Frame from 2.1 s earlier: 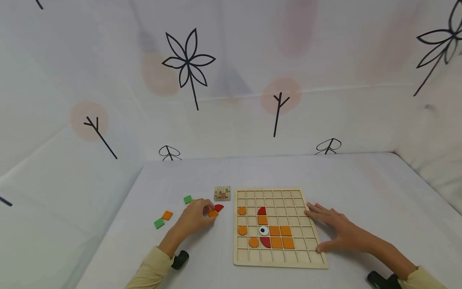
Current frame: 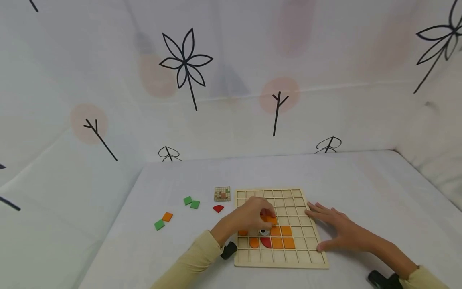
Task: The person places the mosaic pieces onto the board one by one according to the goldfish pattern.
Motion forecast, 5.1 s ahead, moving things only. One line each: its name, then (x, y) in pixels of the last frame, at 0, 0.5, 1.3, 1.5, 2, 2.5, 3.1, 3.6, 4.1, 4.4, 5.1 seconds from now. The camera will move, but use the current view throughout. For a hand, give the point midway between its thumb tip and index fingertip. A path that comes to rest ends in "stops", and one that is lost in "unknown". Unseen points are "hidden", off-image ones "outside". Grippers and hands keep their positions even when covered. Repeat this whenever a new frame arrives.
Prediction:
orange square tile: (167, 217) (167, 217) (167, 217) (167, 217) (167, 217) (167, 217) (167, 217) (168, 215) (172, 215) (180, 213) (211, 210)
left hand: (280, 224) (281, 223) (265, 220) (257, 218) (236, 217) (210, 214) (179, 218) (176, 218) (179, 218) (190, 216) (219, 213)

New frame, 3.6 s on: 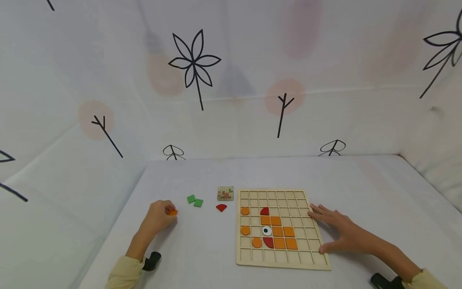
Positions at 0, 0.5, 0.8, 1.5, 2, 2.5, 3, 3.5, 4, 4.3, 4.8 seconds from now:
orange square tile: (173, 213) (176, 212) (185, 211) (215, 208) (238, 211) (263, 215) (280, 218) (287, 221) stops
left hand: (180, 216) (183, 216) (193, 214) (223, 211) (246, 214) (271, 219) (287, 222) (295, 224) (285, 223) (255, 220) (229, 211)

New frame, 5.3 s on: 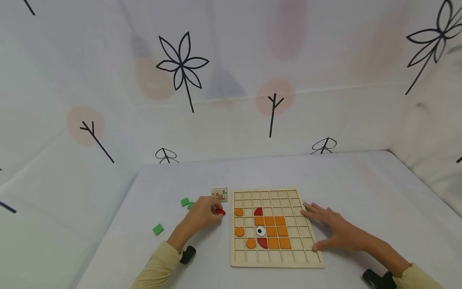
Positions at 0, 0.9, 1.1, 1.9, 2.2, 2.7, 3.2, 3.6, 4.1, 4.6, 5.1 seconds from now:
red quarter-circle tile: (220, 212) (270, 228) (282, 235) (296, 245) (297, 245) (295, 242) stops
left hand: (229, 215) (278, 232) (290, 238) (303, 245) (303, 242) (306, 249) (304, 246) (303, 243) (286, 234) (228, 218) (175, 225)

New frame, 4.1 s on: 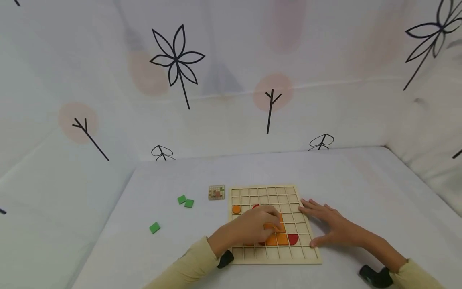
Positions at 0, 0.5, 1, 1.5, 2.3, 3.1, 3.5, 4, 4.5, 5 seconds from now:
green square tile: (154, 228) (154, 228) (154, 228) (155, 228) (191, 207) (242, 192) (261, 191) (280, 196) (284, 200) (283, 199)
left hand: (284, 231) (225, 216) (172, 224) (166, 228) (201, 208) (253, 194) (272, 194) (292, 200) (293, 202) (285, 200)

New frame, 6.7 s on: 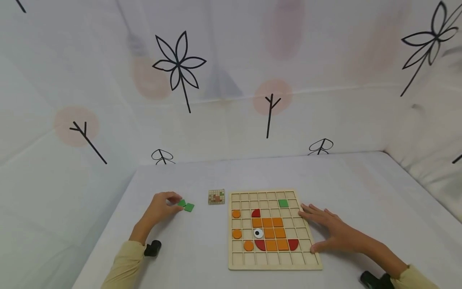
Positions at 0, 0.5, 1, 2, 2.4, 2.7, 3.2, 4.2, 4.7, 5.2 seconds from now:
green square tile: (181, 203) (183, 202) (201, 200) (247, 198) (265, 201) (275, 205) (284, 212) stops
left hand: (188, 205) (190, 204) (208, 202) (255, 201) (273, 204) (284, 209) (292, 215) (287, 211) (260, 205) (224, 203)

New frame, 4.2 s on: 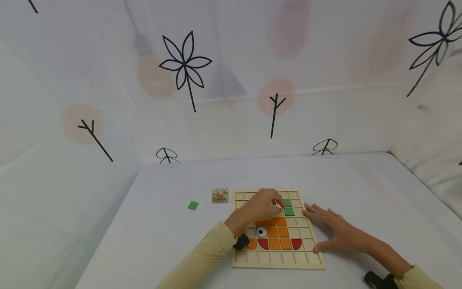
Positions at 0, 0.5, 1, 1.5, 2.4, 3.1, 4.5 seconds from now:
green square tile: (193, 206) (193, 206) (192, 205) (191, 205) (198, 200) (234, 196) (287, 201)
left hand: (290, 211) (264, 204) (228, 201) (201, 207) (208, 203) (244, 199) (299, 205)

